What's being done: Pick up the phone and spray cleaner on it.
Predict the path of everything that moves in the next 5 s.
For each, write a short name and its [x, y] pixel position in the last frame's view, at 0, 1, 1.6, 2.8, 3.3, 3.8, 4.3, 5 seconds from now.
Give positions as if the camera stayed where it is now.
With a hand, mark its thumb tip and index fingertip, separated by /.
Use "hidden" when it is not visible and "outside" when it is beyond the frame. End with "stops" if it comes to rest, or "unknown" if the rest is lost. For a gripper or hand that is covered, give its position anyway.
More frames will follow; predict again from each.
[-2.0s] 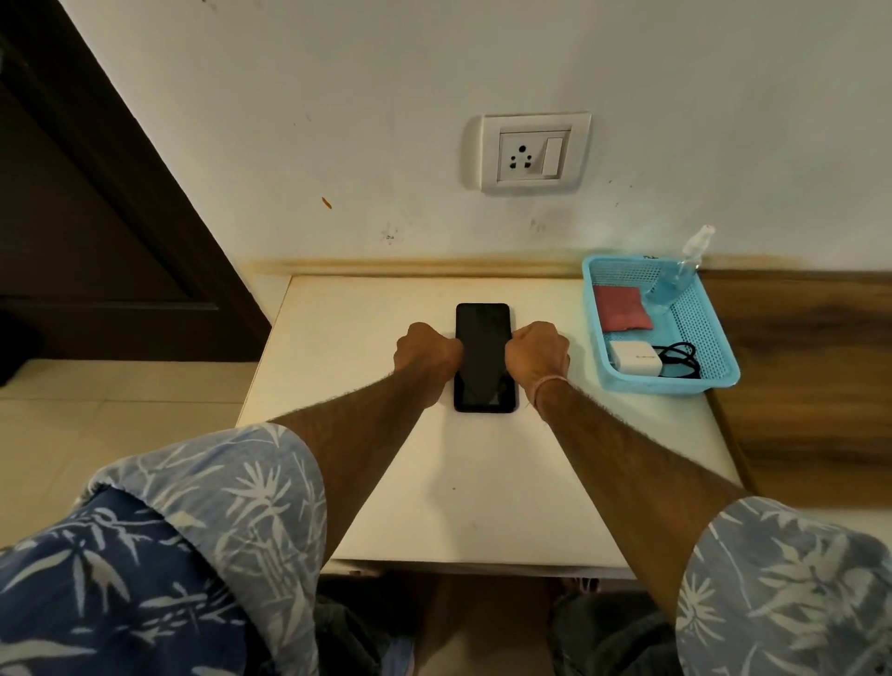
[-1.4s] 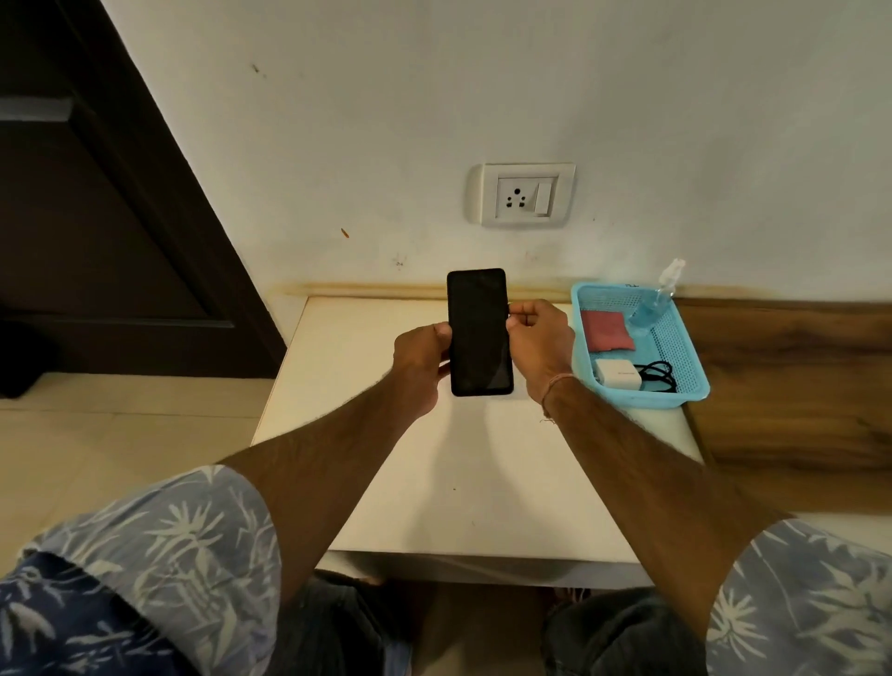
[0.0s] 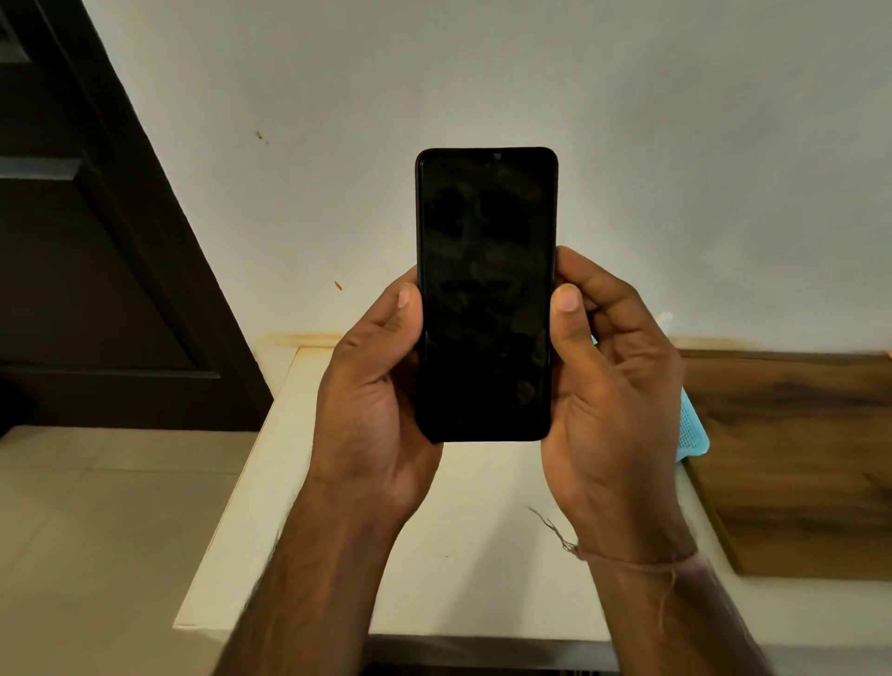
black smartphone: [486, 294] [462, 322] [451, 334] [446, 353] [444, 354] [450, 357] [445, 356] [440, 353]
clear spray bottle: [637, 346] [637, 346] [637, 346] [611, 318] [473, 381] [464, 403] [491, 383] [476, 427]
left hand: [418, 300]/[455, 269] [411, 320]/[440, 301] [408, 330]/[434, 311] [404, 343]/[431, 336] [403, 349]/[434, 341] [409, 350]/[439, 344] [407, 349]/[434, 342] [397, 351]/[425, 346]
right hand: [562, 297]/[557, 261] [511, 320]/[511, 296] [586, 336]/[615, 312] [610, 313]/[659, 268] [483, 386]/[524, 288] [446, 392]/[483, 319] [474, 378]/[514, 308] [454, 427]/[486, 350]

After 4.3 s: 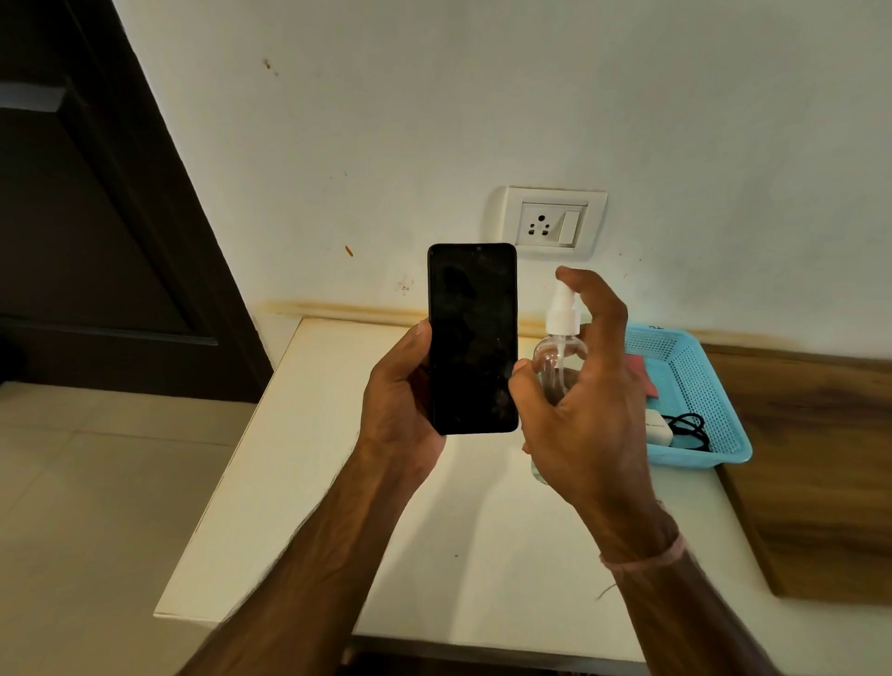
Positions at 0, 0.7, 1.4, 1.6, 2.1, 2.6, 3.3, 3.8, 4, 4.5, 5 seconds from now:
black smartphone: [472, 337] [465, 334] [460, 331] [461, 330] [455, 331] [452, 332] [455, 333] [455, 335] [455, 336] [458, 337] [466, 341]
clear spray bottle: [559, 376] [520, 440] [515, 458] [529, 432] [597, 328] [577, 309] [669, 314] [668, 346] [668, 346] [664, 336] [664, 336]
left hand: [429, 327]/[458, 321] [416, 329]/[447, 325] [414, 327]/[445, 322] [418, 327]/[446, 318] [414, 329]/[445, 318] [411, 329]/[441, 315] [414, 331]/[441, 315] [414, 334]/[442, 317] [416, 333]/[443, 318] [418, 333]/[446, 316] [426, 337]/[453, 323]
right hand: [509, 365]/[567, 284] [484, 421]/[530, 333] [486, 421]/[539, 339] [551, 370]/[580, 334] [606, 294]/[624, 291] [576, 285]/[601, 282] [672, 285]/[694, 287] [658, 323]/[685, 321] [657, 328]/[687, 324] [688, 354]/[742, 311] [607, 378]/[601, 380]

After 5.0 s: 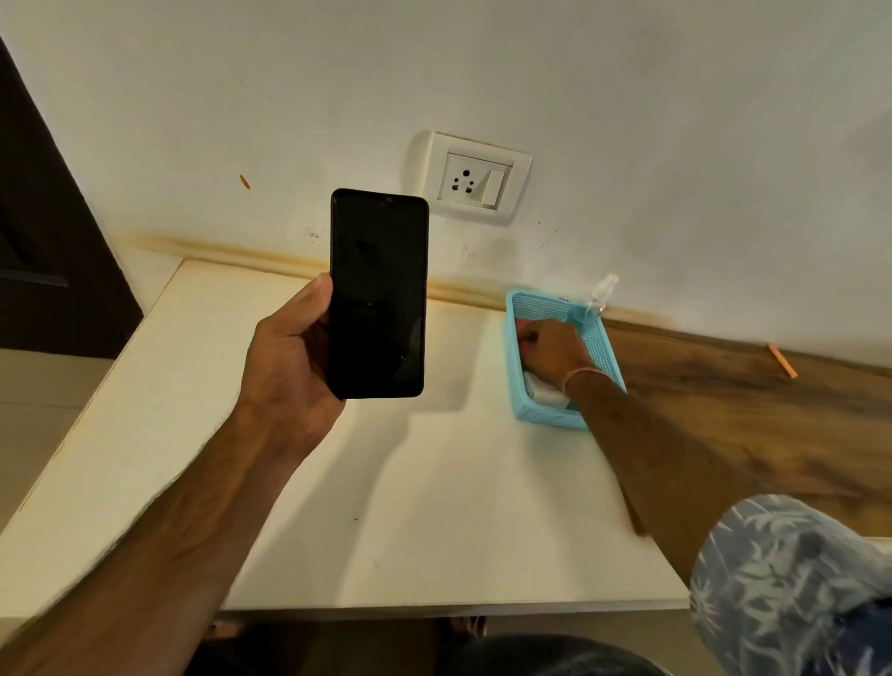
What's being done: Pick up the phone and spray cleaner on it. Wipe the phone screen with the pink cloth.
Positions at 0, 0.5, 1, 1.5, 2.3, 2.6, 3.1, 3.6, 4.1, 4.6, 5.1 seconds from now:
black smartphone: [378, 294] [381, 297] [380, 299] [383, 304] [379, 297] [372, 298] [348, 291] [339, 287] [340, 287] [331, 284] [314, 278]
pink cloth: [527, 336] [521, 335] [503, 278] [375, 144] [297, 146] [267, 160] [238, 183] [173, 147] [152, 129] [165, 174] [125, 277]
left hand: [332, 285]/[365, 273] [334, 291]/[365, 280] [333, 286]/[368, 281] [332, 285]/[374, 283] [328, 278]/[378, 273] [314, 275]/[380, 272] [303, 267]/[364, 265] [291, 262]/[353, 256] [292, 264]/[357, 257] [285, 264]/[349, 255] [264, 261]/[333, 256]
right hand: [517, 344]/[512, 347] [526, 346]/[523, 355] [547, 290]/[557, 301] [456, 269]/[473, 218] [395, 292]/[398, 207] [354, 283]/[363, 213] [343, 309]/[326, 244] [353, 278]/[330, 221] [377, 252]/[355, 201] [341, 236]/[311, 201] [336, 320]/[295, 293]

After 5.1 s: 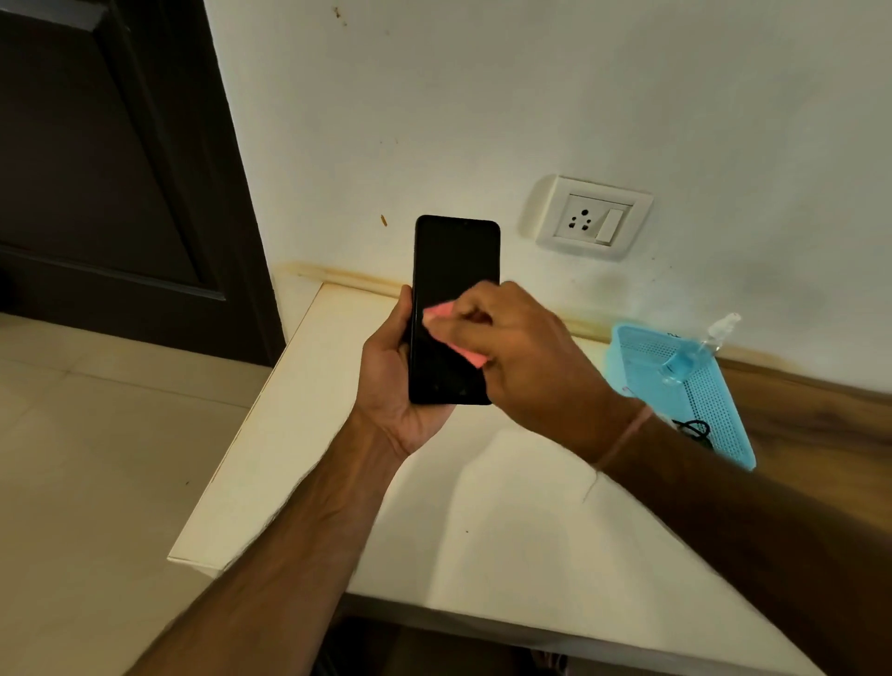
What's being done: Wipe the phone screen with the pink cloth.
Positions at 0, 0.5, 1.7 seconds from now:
pink cloth: [457, 330] [485, 371] [493, 391]
right hand: [477, 348]/[445, 323] [506, 392]/[471, 365] [484, 425]/[482, 380]

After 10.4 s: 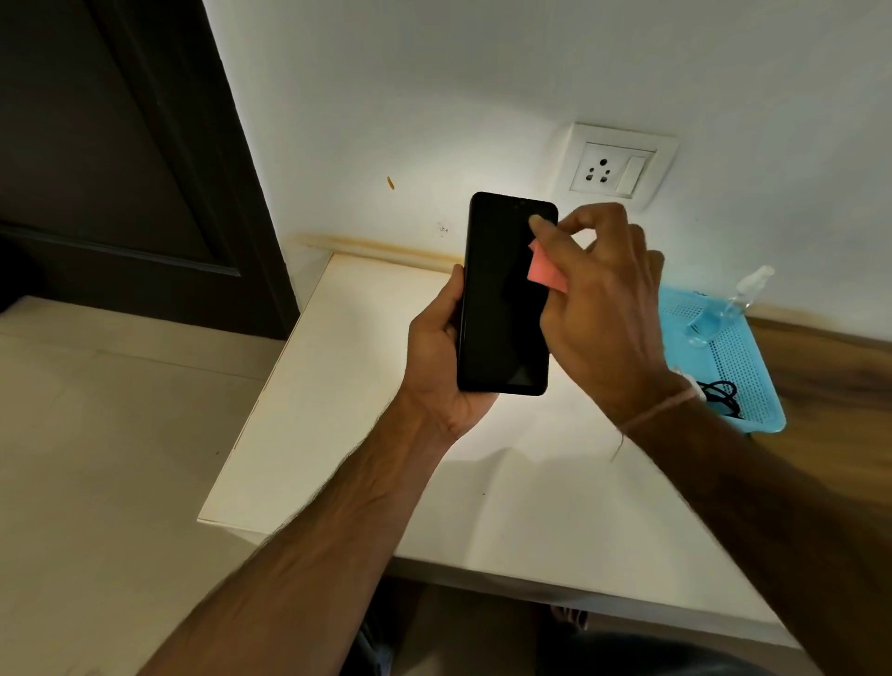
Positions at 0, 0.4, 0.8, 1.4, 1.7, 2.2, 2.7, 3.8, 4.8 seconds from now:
black smartphone: [507, 294] [510, 295] [509, 294] [510, 294] [501, 291] [500, 297] [505, 301] [503, 305] [511, 314]
pink cloth: [549, 265] [542, 259] [547, 256] [496, 279] [509, 329] [510, 321] [501, 330] [501, 332] [521, 333]
left hand: [465, 279]/[507, 273] [469, 276]/[516, 272] [460, 280]/[510, 272] [466, 279]/[513, 268] [462, 274]/[511, 277] [465, 283]/[516, 279] [469, 288]/[516, 280] [471, 284]/[530, 291] [476, 296]/[528, 295]
right hand: [543, 286]/[541, 222] [499, 256]/[541, 212] [516, 260]/[558, 205] [496, 280]/[480, 227] [493, 331]/[488, 291] [486, 331]/[509, 263] [469, 360]/[480, 288] [483, 391]/[469, 332] [520, 344]/[528, 286]

